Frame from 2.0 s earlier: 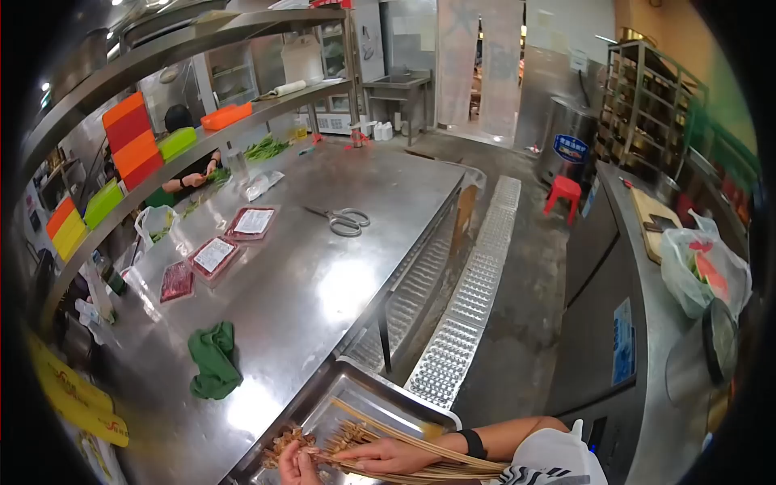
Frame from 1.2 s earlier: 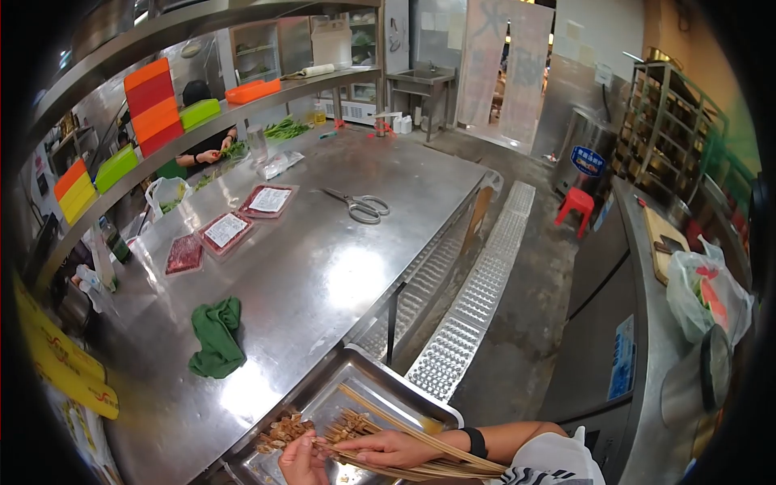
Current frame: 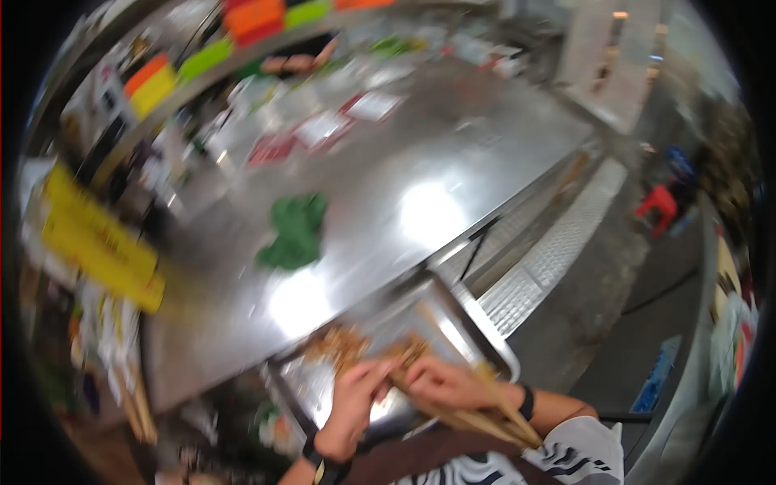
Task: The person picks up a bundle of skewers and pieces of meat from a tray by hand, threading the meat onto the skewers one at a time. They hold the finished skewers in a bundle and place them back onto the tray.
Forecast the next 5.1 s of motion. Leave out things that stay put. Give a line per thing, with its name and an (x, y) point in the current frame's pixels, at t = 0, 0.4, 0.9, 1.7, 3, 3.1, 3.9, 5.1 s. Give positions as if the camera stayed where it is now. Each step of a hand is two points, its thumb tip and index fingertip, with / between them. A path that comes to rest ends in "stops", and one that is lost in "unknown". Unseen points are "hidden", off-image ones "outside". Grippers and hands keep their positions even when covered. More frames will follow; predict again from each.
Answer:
single bamboo skewer: (500, 394) (500, 394) (500, 394) (446, 400) (434, 392) (435, 391) (428, 395) (430, 394)
small piece of marinated meat: hidden hidden hidden hidden (320, 366) (327, 368) (355, 360) (359, 355)
left hand: (386, 365)/(397, 365) (385, 367)/(389, 367) (401, 345)/(402, 327) (388, 362)/(383, 356) (320, 371)/(313, 368) (324, 374)/(319, 369) (354, 369)/(355, 352) (349, 360)/(351, 349)
right hand: (418, 390)/(411, 381) (416, 411)/(408, 408) (407, 417)/(399, 416) (411, 388)/(397, 388) (415, 387)/(396, 367) stops

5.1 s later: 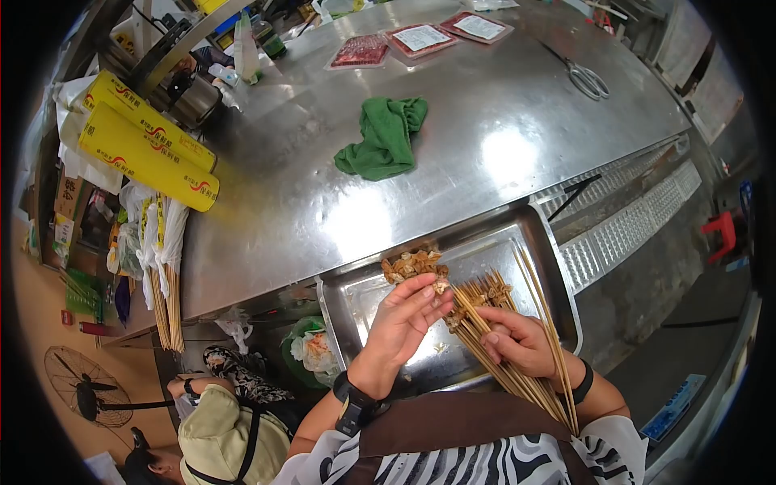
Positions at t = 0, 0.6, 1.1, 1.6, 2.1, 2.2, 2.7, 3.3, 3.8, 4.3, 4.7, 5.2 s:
small piece of marinated meat: (440, 286) (444, 281) (443, 281) (445, 282) (446, 283) (447, 283) (445, 288) (453, 294) (452, 296) (454, 288) (457, 290) (460, 295)
left hand: (427, 290)/(433, 278) (437, 285)/(437, 271) (437, 288)/(438, 273) (437, 290)/(440, 273) (440, 290)/(442, 274) (440, 291)/(442, 275) (447, 298)/(446, 279) (455, 303)/(456, 287) (444, 290)/(448, 272) (441, 294)/(445, 281) (444, 293)/(454, 282) (448, 293)/(456, 287)

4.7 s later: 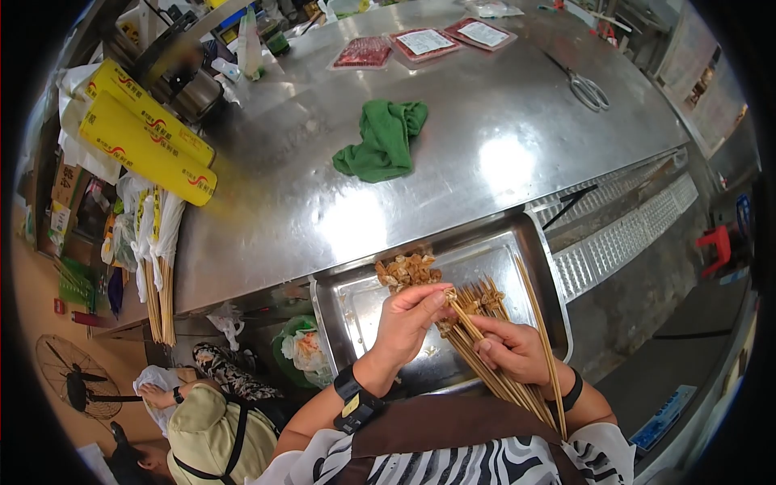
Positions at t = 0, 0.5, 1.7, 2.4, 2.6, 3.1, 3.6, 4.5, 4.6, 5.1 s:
single bamboo skewer: hidden hidden hidden (530, 359) (528, 359) (504, 364) (504, 364) (496, 351) stops
small piece of marinated meat: (450, 295) (452, 299) (466, 311) hidden hidden hidden hidden hidden hidden hidden
left hand: (437, 297)/(447, 286) (441, 297)/(448, 292) (458, 310)/(459, 313) (500, 287)/(495, 280) (493, 290)/(489, 285) (462, 311)/(463, 291) (470, 306)/(472, 285) (383, 306)/(383, 298) (398, 318)/(396, 306) (402, 307)/(404, 298)
right hand: (484, 347)/(471, 318) (484, 344)/(470, 317) (486, 354)/(480, 339) (467, 372)/(457, 366) (468, 369)/(458, 364) (480, 353)/(463, 347) (494, 345)/(474, 333) (485, 342)/(470, 314) (485, 342)/(470, 311) (480, 352)/(471, 317)

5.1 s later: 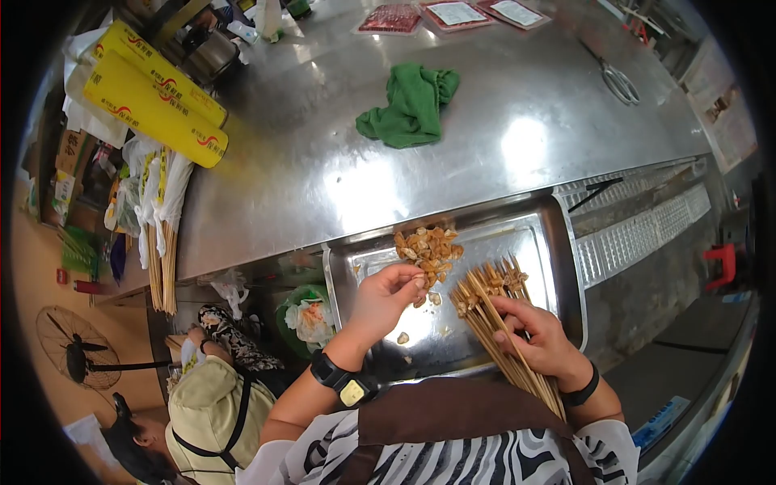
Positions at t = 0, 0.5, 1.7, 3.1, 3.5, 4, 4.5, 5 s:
small piece of marinated meat: (420, 283) (438, 275) (458, 269) (469, 276) (473, 277) (479, 288) (485, 296) hidden
left hand: (421, 283)/(423, 274) (430, 274)/(440, 263) (454, 266)/(459, 258) (464, 270)/(471, 265) (465, 270)/(476, 272) (479, 287)/(486, 288) (482, 294)/(482, 301) (483, 293)/(475, 302)
right hand: (500, 338)/(495, 300) (501, 337)/(495, 301) (499, 334)/(490, 301) (503, 332)/(493, 300) (502, 335)/(492, 300) (502, 333)/(504, 317) (508, 330)/(504, 322) (523, 336)/(522, 330)

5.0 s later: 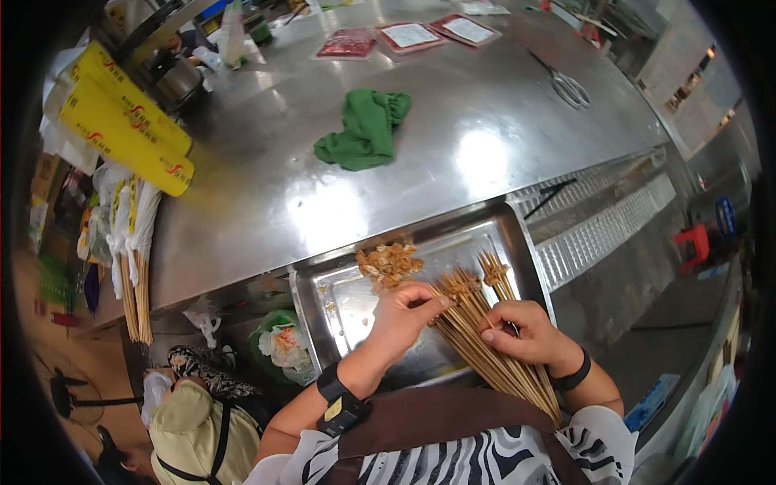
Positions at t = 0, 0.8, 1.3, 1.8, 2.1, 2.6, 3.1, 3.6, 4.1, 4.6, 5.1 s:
bundle of bamboo meat skewers: (495, 337) (485, 364) (504, 395) (506, 386) (502, 375) (507, 360) (494, 351) (476, 362) (412, 355) (393, 338) (440, 310)
single bare bamboo skewer: hidden hidden hidden hidden (504, 382) (504, 382) (506, 375) (528, 346) (500, 134) (537, 172) (537, 172)
left hand: (444, 300)/(438, 309) (456, 295)/(443, 258) (465, 317)/(482, 279) (483, 371)/(510, 315) (481, 379)/(532, 345) (488, 368)/(511, 351) (486, 357)/(516, 334) (494, 362)/(499, 353) (488, 357)/(488, 350) (470, 340)/(472, 332) (441, 363)/(466, 338)
right hand: (487, 335)/(487, 330) (474, 342)/(478, 323) (476, 334)/(465, 310) (508, 306)/(504, 292) (507, 289)/(501, 279) (530, 312)/(528, 303) (501, 388)/(513, 378) (506, 299)/(504, 313) (481, 113)/(482, 113) (532, 388)/(525, 319) (531, 385)/(529, 355)

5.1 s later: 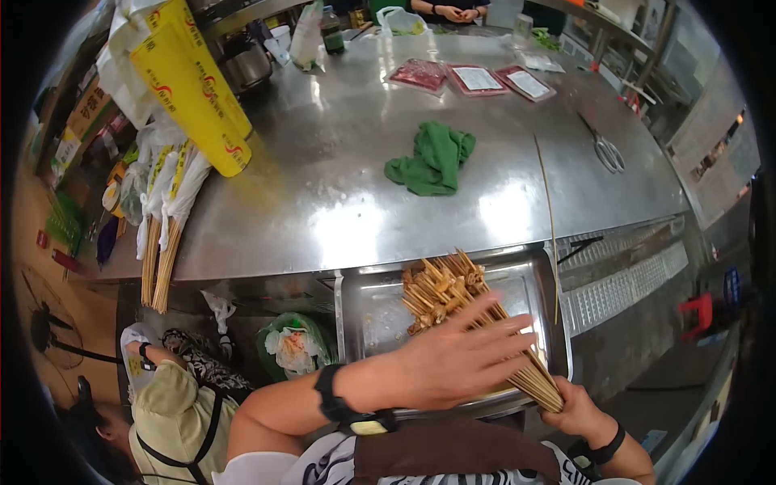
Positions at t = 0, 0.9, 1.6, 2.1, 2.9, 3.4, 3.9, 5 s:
stainless steel tray: (451, 333) (451, 333) (451, 333) (451, 333) (451, 333) (454, 348) (436, 351) (399, 205)
bundle of bamboo meat skewers: (483, 330) (496, 340) (491, 313) (498, 319) (519, 347) (518, 373) (527, 389) (490, 196)
left hand: (487, 371)/(516, 349) (437, 279)/(436, 241) (383, 297)/(387, 254) (348, 323)/(327, 297) (357, 366)/(365, 360) (350, 383)/(357, 377) (304, 391)/(310, 378) (231, 245)/(242, 238)
right hand: (542, 412)/(543, 385) (546, 406)/(551, 382) (545, 395)/(552, 363) (562, 399)/(567, 374) (566, 398)/(568, 382) (555, 446)/(571, 411) (563, 460)/(580, 424) (634, 207)/(622, 201)

